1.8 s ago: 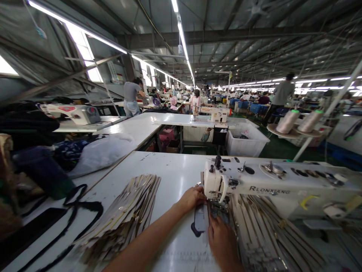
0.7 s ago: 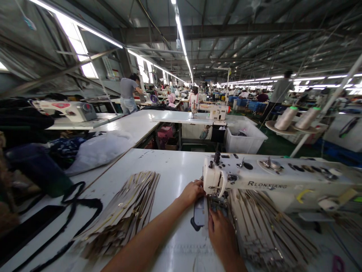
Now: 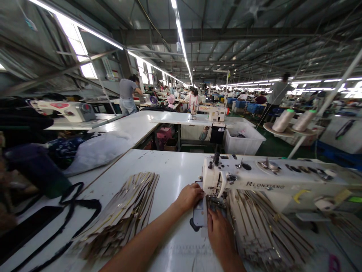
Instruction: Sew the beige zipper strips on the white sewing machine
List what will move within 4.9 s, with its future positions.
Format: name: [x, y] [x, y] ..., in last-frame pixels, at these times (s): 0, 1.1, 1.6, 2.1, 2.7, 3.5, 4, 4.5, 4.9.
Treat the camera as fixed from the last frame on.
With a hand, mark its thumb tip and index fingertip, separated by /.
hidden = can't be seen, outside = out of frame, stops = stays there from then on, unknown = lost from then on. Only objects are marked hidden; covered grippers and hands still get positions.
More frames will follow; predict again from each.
beige zipper strip: [205, 206] [206, 202] [206, 201] [206, 201] [205, 200] [194, 213] [198, 219] [213, 231] [209, 234]
left hand: [202, 196]/[203, 196] [204, 222]/[212, 222] [206, 217]/[210, 213] [205, 211]/[208, 203] [204, 211]/[206, 197] [199, 238]/[203, 239] [209, 245]/[207, 247] [211, 207]/[206, 211] [203, 208]/[204, 204]
right hand: [213, 216]/[208, 211] [214, 227]/[210, 230] [212, 222]/[209, 223] [211, 217]/[208, 205] [209, 222]/[206, 221] [216, 218]/[210, 220] [218, 217]/[212, 219] unknown

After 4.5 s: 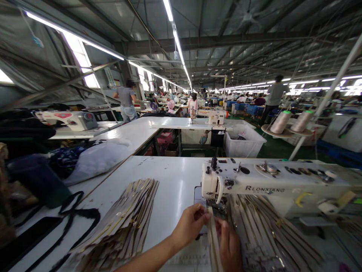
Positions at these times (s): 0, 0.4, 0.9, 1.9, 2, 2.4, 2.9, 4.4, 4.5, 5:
beige zipper strip: [213, 239] [210, 243] [210, 244] [210, 243] [210, 243] [210, 243] [209, 244] [210, 246] [210, 246] [209, 242]
left hand: [211, 214]/[205, 218] [203, 215]/[205, 210] [207, 221]/[211, 216] [209, 218]/[211, 217] [208, 218]/[211, 216] [208, 214]/[211, 215] [207, 213]/[211, 215] [207, 218]/[212, 218] [207, 218]/[210, 219] [206, 218]/[209, 219]

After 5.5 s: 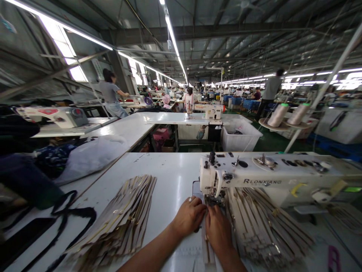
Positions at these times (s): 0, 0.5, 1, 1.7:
beige zipper strip: [205, 224] [204, 224] [195, 214] [124, 209]
left hand: [204, 211]/[207, 211] [203, 210]/[206, 211] [191, 217]/[196, 217] [124, 195]/[128, 197]
right hand: [212, 213]/[207, 210] [211, 213]/[207, 208] [207, 216]/[201, 212] [205, 217]/[200, 216]

